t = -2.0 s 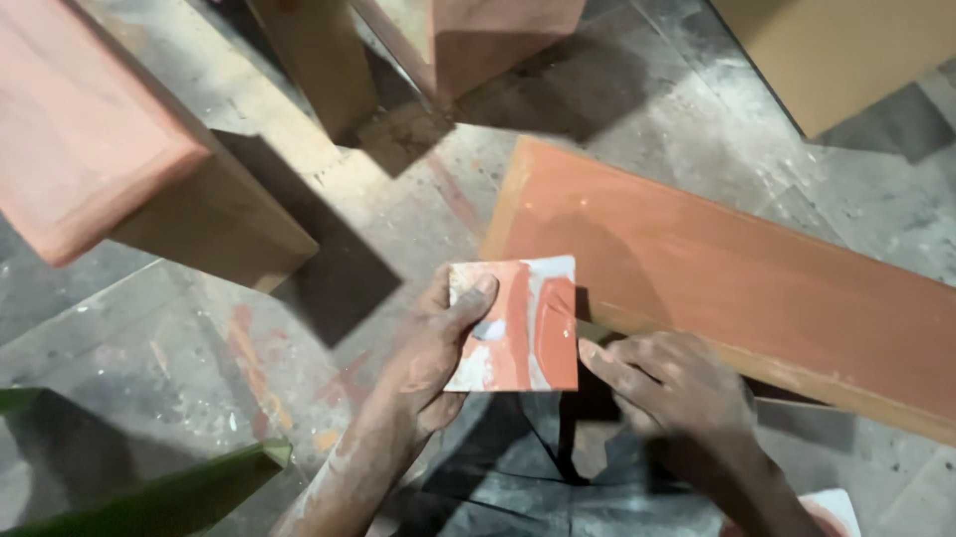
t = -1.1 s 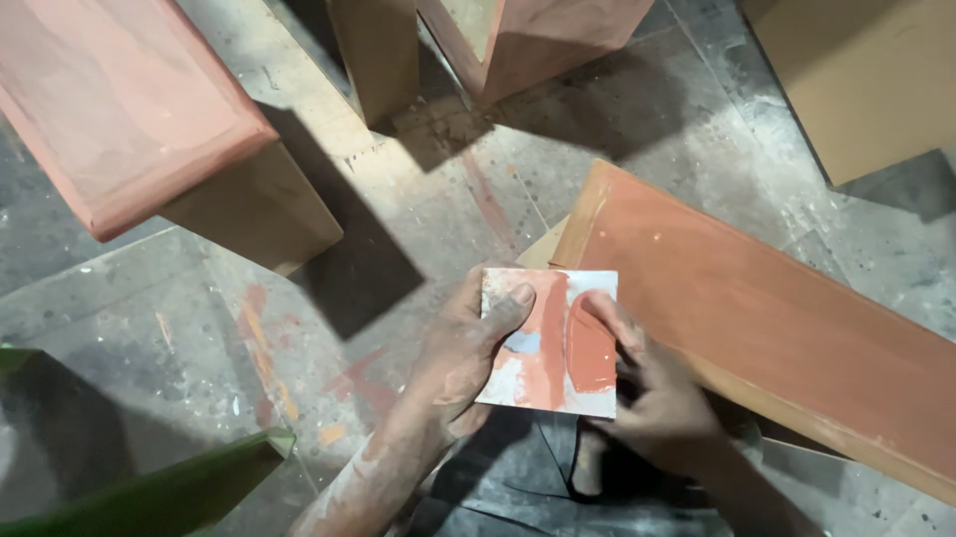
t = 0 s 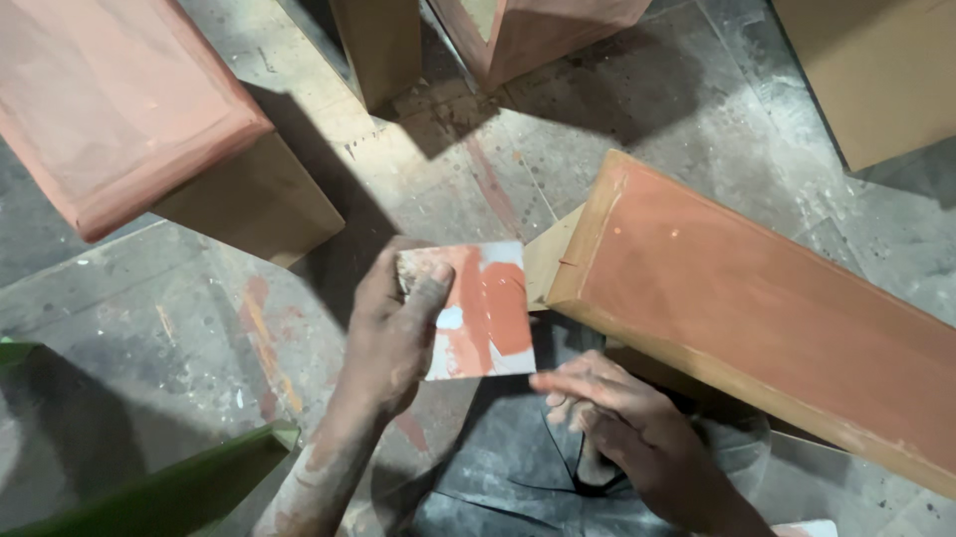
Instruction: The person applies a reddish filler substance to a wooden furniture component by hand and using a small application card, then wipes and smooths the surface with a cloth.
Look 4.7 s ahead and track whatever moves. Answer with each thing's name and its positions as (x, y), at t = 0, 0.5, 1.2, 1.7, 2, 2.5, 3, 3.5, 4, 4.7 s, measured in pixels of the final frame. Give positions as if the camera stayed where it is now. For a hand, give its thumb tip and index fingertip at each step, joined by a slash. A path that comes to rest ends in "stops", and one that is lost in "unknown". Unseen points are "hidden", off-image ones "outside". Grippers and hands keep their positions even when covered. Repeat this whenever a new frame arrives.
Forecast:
small square filler application card: (469, 310) (456, 309) (488, 357) (516, 361) (491, 320) (492, 331) (496, 331) (488, 326) (489, 334) (485, 339)
left hand: (448, 271)/(451, 266) (440, 269)/(447, 265) (469, 314)/(475, 308) (493, 307)/(499, 299) (467, 285)/(476, 279) (469, 289)/(478, 285) (470, 290)/(477, 290) (462, 284)/(469, 283) (464, 292)/(469, 287) (462, 296)/(469, 295)
right hand: (584, 416)/(548, 377) (592, 343)/(576, 297) (606, 396)/(575, 317) (580, 402)/(577, 336) (594, 439)/(578, 364) (656, 286)/(635, 211) (647, 232)/(615, 182) (620, 359)/(579, 304) (630, 296)/(609, 236) (621, 260)/(597, 226)

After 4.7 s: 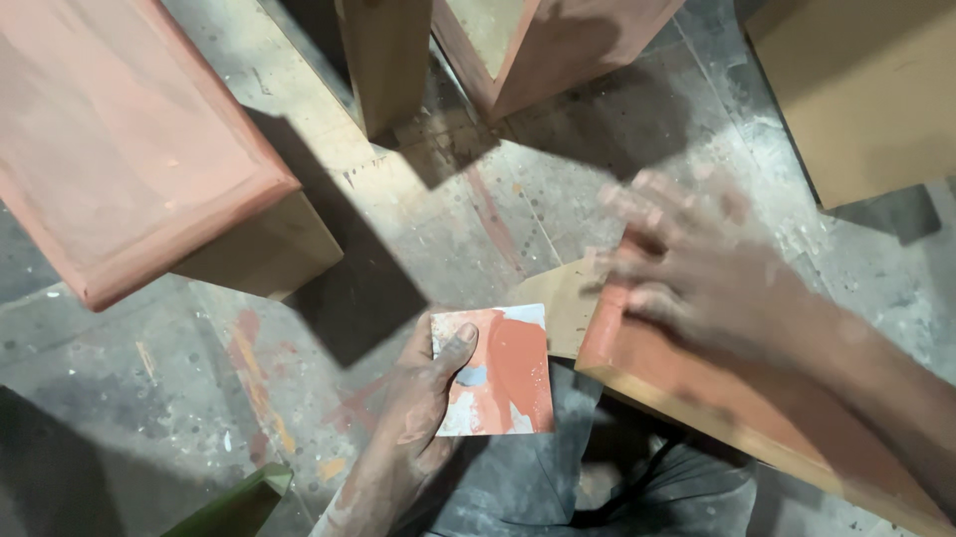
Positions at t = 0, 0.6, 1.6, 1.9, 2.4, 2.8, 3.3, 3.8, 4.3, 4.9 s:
small square filler application card: (491, 371) (502, 387) (477, 375) (477, 366) (477, 364) (469, 372) (474, 371) (595, 460) outside outside
left hand: (469, 329)/(475, 326) (478, 336)/(484, 327) (450, 330)/(457, 325) (449, 326)/(456, 320) (449, 326)/(455, 324) (444, 331)/(447, 321) (447, 328)/(453, 321) (583, 399)/(585, 390) (771, 470)/(765, 464) outside
right hand: (626, 297)/(602, 262) (564, 443)/(532, 413) (659, 240)/(627, 222) (649, 265)/(620, 245) (609, 396)/(583, 362) (625, 431)/(584, 371) (593, 357)/(574, 318) (641, 426)/(651, 392) outside/(785, 511) outside

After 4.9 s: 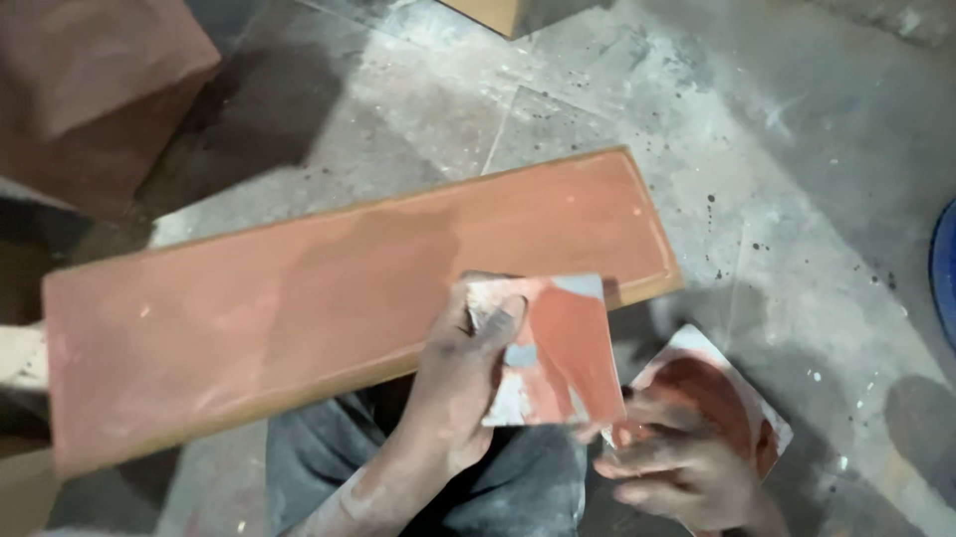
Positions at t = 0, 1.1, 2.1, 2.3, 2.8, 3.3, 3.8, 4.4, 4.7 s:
small square filler application card: (544, 352) (607, 327) (612, 343) (623, 344) (623, 341) (605, 328) (613, 333) (624, 335) (616, 346)
left hand: (517, 301)/(525, 294) (587, 285)/(587, 287) (594, 304)/(593, 304) (604, 306)/(605, 302) (604, 300)/(599, 304) (588, 281)/(583, 277) (592, 286)/(588, 287) (606, 292)/(608, 293) (603, 294)/(601, 291)
right hand: (631, 475)/(619, 423) (672, 180)/(604, 171) (681, 193)/(616, 159) (682, 172)/(606, 152) (693, 178)/(621, 147) (688, 165)/(611, 156) (672, 172)/(610, 141) (673, 175)/(610, 150) (737, 294)/(675, 258)

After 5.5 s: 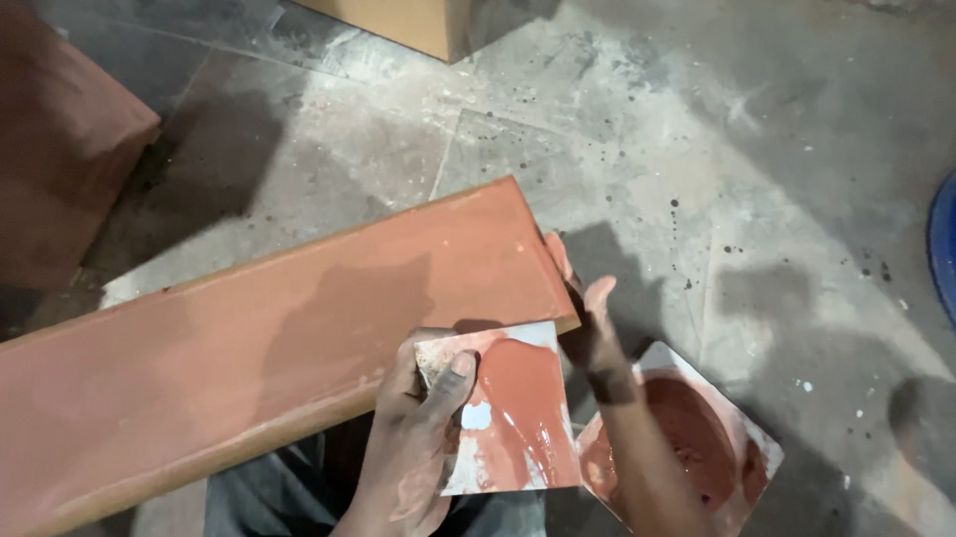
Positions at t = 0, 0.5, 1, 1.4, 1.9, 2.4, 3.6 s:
small square filler application card: (499, 409) (513, 413) (522, 410) (523, 407) (576, 417) (518, 395) (471, 441)
left hand: (463, 362)/(468, 345) (482, 357)/(481, 352) (492, 366)/(494, 353) (484, 361)/(482, 342) (532, 357)/(533, 342) (479, 351)/(485, 336) (435, 400)/(445, 379)
right hand: (610, 282)/(553, 244) (610, 274)/(543, 252) (578, 461)/(569, 440) (625, 322)/(569, 273) (641, 296)/(564, 259) (628, 252)/(547, 229) (629, 406)/(580, 366)

